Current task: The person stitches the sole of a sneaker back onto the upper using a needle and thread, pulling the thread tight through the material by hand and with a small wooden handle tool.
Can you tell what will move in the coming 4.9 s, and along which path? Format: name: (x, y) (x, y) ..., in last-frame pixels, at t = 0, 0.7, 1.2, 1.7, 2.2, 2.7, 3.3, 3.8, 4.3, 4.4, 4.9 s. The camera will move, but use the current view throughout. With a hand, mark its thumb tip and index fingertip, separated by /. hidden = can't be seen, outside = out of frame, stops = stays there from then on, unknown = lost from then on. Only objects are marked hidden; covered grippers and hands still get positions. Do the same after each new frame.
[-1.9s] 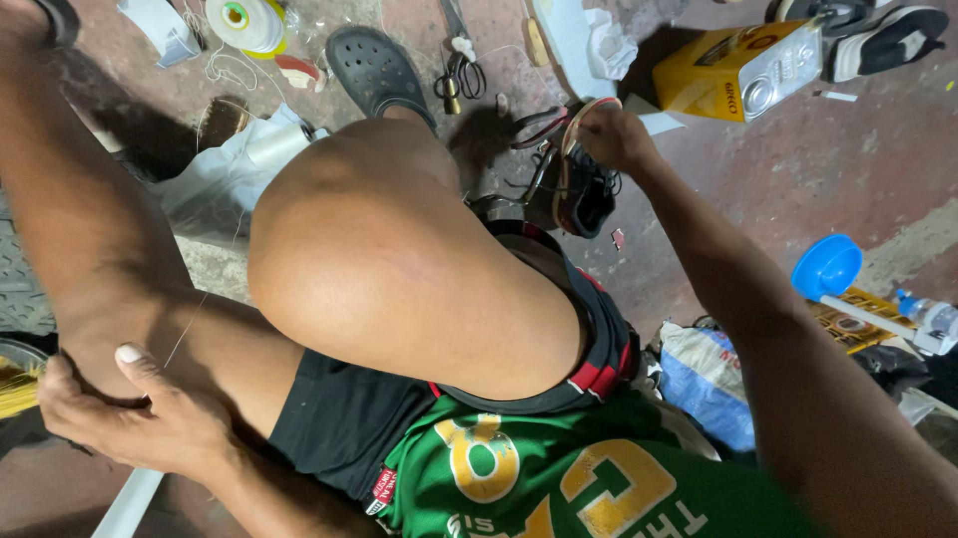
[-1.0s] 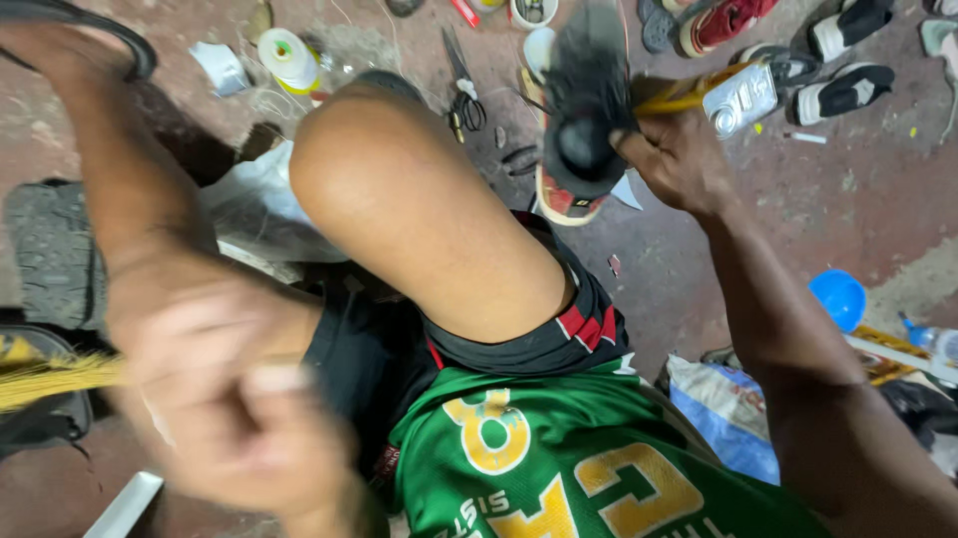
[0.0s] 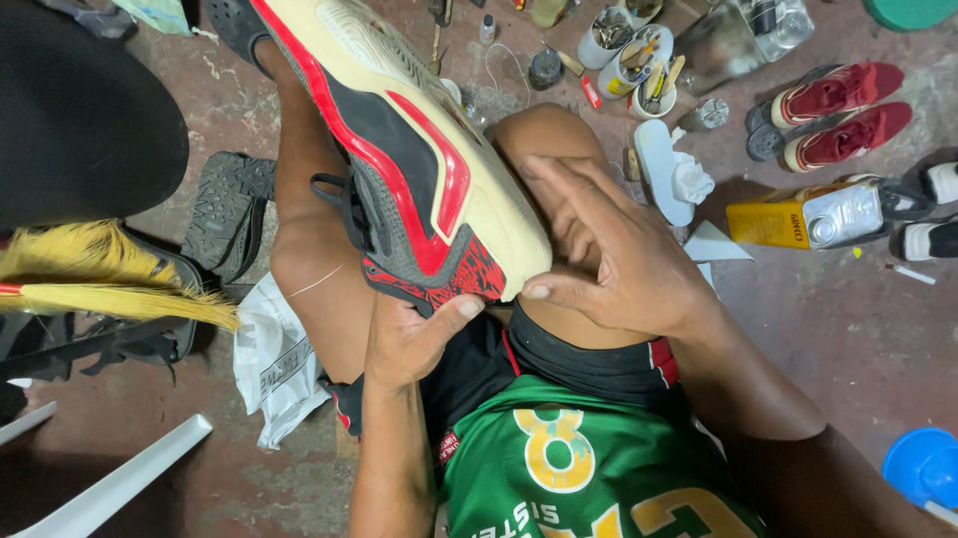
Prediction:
red, black and cream sneaker: (412, 157) (426, 192) (412, 197) (442, 214) (419, 213) (415, 172) (404, 149) (391, 152) (373, 166) (373, 166) (385, 158)
left hand: (475, 302)/(465, 252) (385, 216)/(423, 175) (334, 192)/(382, 174) (365, 197)/(391, 208) (366, 196)/(390, 199) (411, 220)/(410, 197) (434, 253)/(423, 223) (423, 268)/(415, 214) (410, 228)/(406, 188) (413, 231)/(413, 195) (414, 224)/(418, 200)
right hand: (527, 301)/(532, 163) (474, 150)/(499, 161) (447, 165)/(434, 116) (436, 153)/(426, 145) (454, 235)/(431, 125) (466, 228)/(441, 115) (493, 118)/(461, 128) (455, 183)/(442, 109) (441, 200)/(426, 112) (443, 200)/(425, 109) (460, 231)/(427, 113)

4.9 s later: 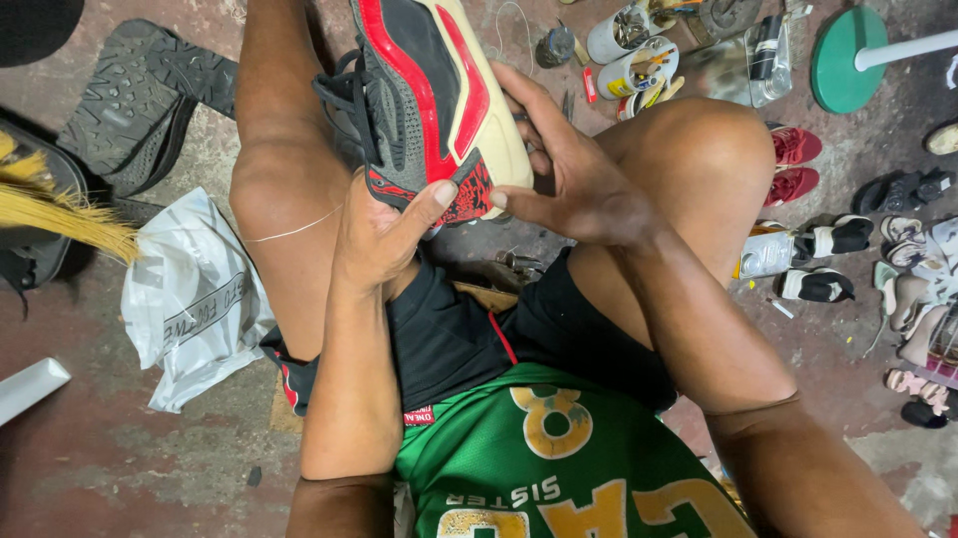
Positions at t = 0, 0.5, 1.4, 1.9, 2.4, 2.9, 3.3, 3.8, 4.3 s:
red, black and cream sneaker: (434, 105) (410, 101) (360, 101) (393, 96) (423, 98) (443, 78) (472, 80) (447, 100) (435, 120)
left hand: (449, 189)/(456, 163) (418, 170)/(411, 120) (358, 165)/(355, 115) (405, 168)/(401, 126) (420, 190)/(419, 143) (456, 191)/(446, 168) (474, 198)/(466, 173) (451, 193)/(453, 163) (431, 192)/(438, 147)
right hand: (492, 209)/(497, 69) (474, 223)/(485, 67) (630, 56)/(605, 31) (739, 11)/(658, 26) (710, 44)/(628, 69) (780, 21)/(772, 18) (499, 126)/(502, 91) (499, 153)/(495, 85) (489, 185)/(489, 90)

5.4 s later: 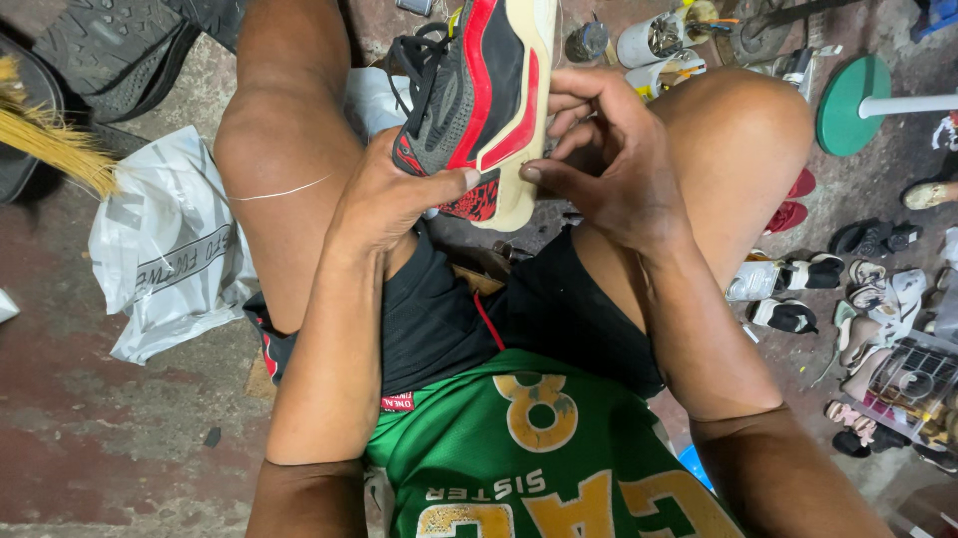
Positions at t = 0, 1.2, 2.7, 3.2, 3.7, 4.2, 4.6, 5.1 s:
red, black and cream sneaker: (482, 97) (496, 88) (470, 93) (488, 101) (499, 109) (506, 124) stops
left hand: (470, 181)/(476, 139) (496, 170)/(480, 138) (458, 156)/(465, 117) (465, 173)/(475, 131) (472, 176)/(480, 137) (476, 186)/(488, 149) stops
right hand: (520, 180)/(539, 86) (515, 148)/(543, 79) (810, 54)/(835, 24) (742, 6)/outside (722, 9)/outside (712, 8)/outside (699, 15)/(699, 9) (704, 13)/(701, 12)

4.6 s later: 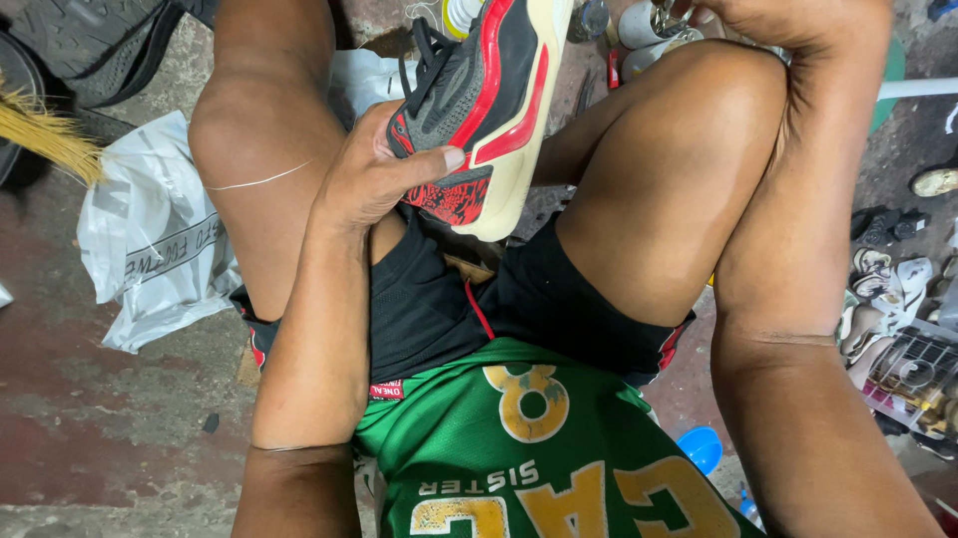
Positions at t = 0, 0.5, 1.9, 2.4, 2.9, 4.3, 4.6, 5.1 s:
red, black and cream sneaker: (486, 108) (484, 110) (449, 77) (407, 67) (409, 96) (505, 36) (530, 96) (506, 173)
left hand: (454, 161)/(468, 119) (453, 167)/(468, 123) (415, 102)/(435, 95) (384, 91)/(403, 75) (363, 129)/(375, 102) (473, 159)/(441, 88) (490, 231)/(480, 184) (464, 297)/(463, 268)
right hand: outside outside outside/(684, 2) (679, 119)/(706, 72) (675, 222)/(644, 200) (613, 182)/(624, 182) (622, 213)/(618, 203) (633, 344)/(630, 305)

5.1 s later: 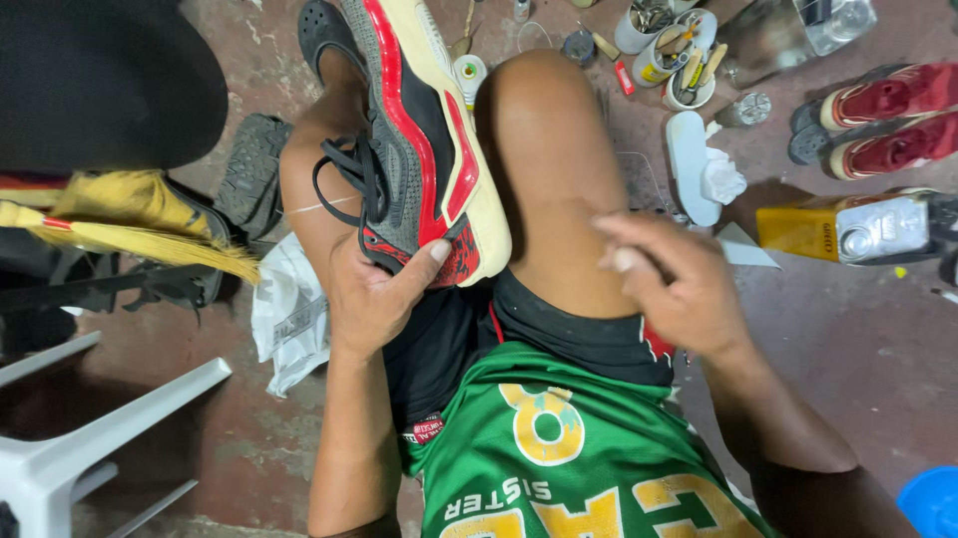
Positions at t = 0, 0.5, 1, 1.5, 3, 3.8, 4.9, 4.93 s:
red, black and cream sneaker: (422, 142) (420, 166) (416, 163) (408, 163) (388, 144) stops
wooden-handled stitching awl: hidden (506, 240) (500, 232) (497, 228) (488, 284) (517, 294) (493, 292) (492, 292)
left hand: (440, 248)/(437, 227) (444, 258)/(438, 249) (445, 257)/(435, 244) (445, 251)/(434, 236) (420, 274)/(414, 268) (419, 276)/(420, 270) (419, 266)/(425, 254) (418, 266)/(424, 253)
right hand: (624, 259)/(603, 222) (542, 261)/(507, 228) (539, 251)/(503, 223) (538, 257)/(500, 222) (503, 300)/(455, 264) (516, 277)/(470, 282) (475, 303)/(462, 263) (473, 304)/(462, 264)

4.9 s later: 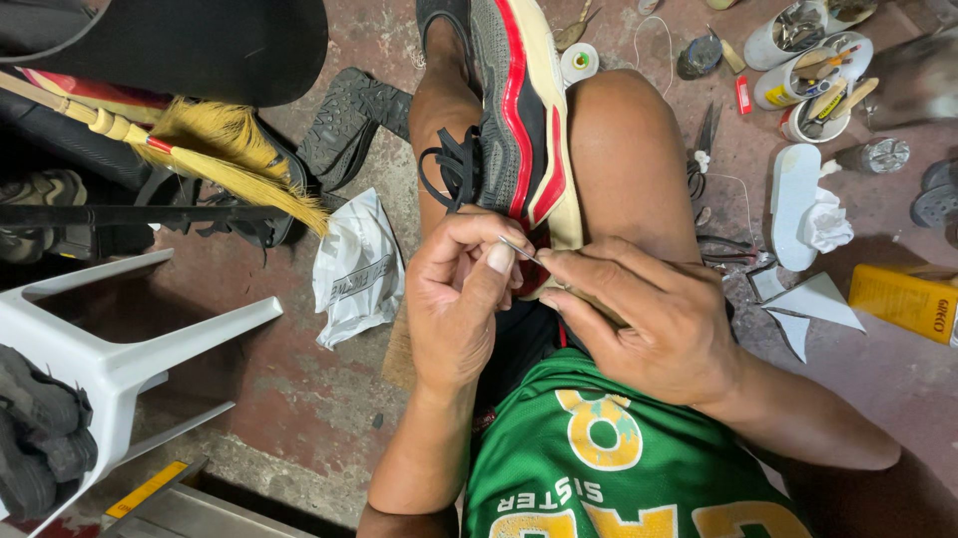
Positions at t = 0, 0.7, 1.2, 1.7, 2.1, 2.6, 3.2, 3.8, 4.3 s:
wooden-handled stitching awl: (576, 290) (542, 301) (539, 300) (534, 300) (531, 302) (529, 308) (528, 312) (525, 303) (526, 304)
left hand: (503, 250)/(511, 239) (481, 234)/(492, 227) (482, 241)/(493, 233) (475, 244)/(492, 240) (465, 230)/(491, 232) (457, 230)/(486, 233) (457, 235)/(484, 235) (450, 244)/(479, 242) (450, 241)/(477, 243)
right hand: (549, 299)/(550, 256) (529, 323)/(525, 262) (519, 325)/(527, 264) (518, 321)/(523, 267) (516, 326)/(519, 268) (524, 331)/(510, 280) (523, 332)/(505, 283) (515, 327)/(503, 276) (515, 324)/(504, 280)

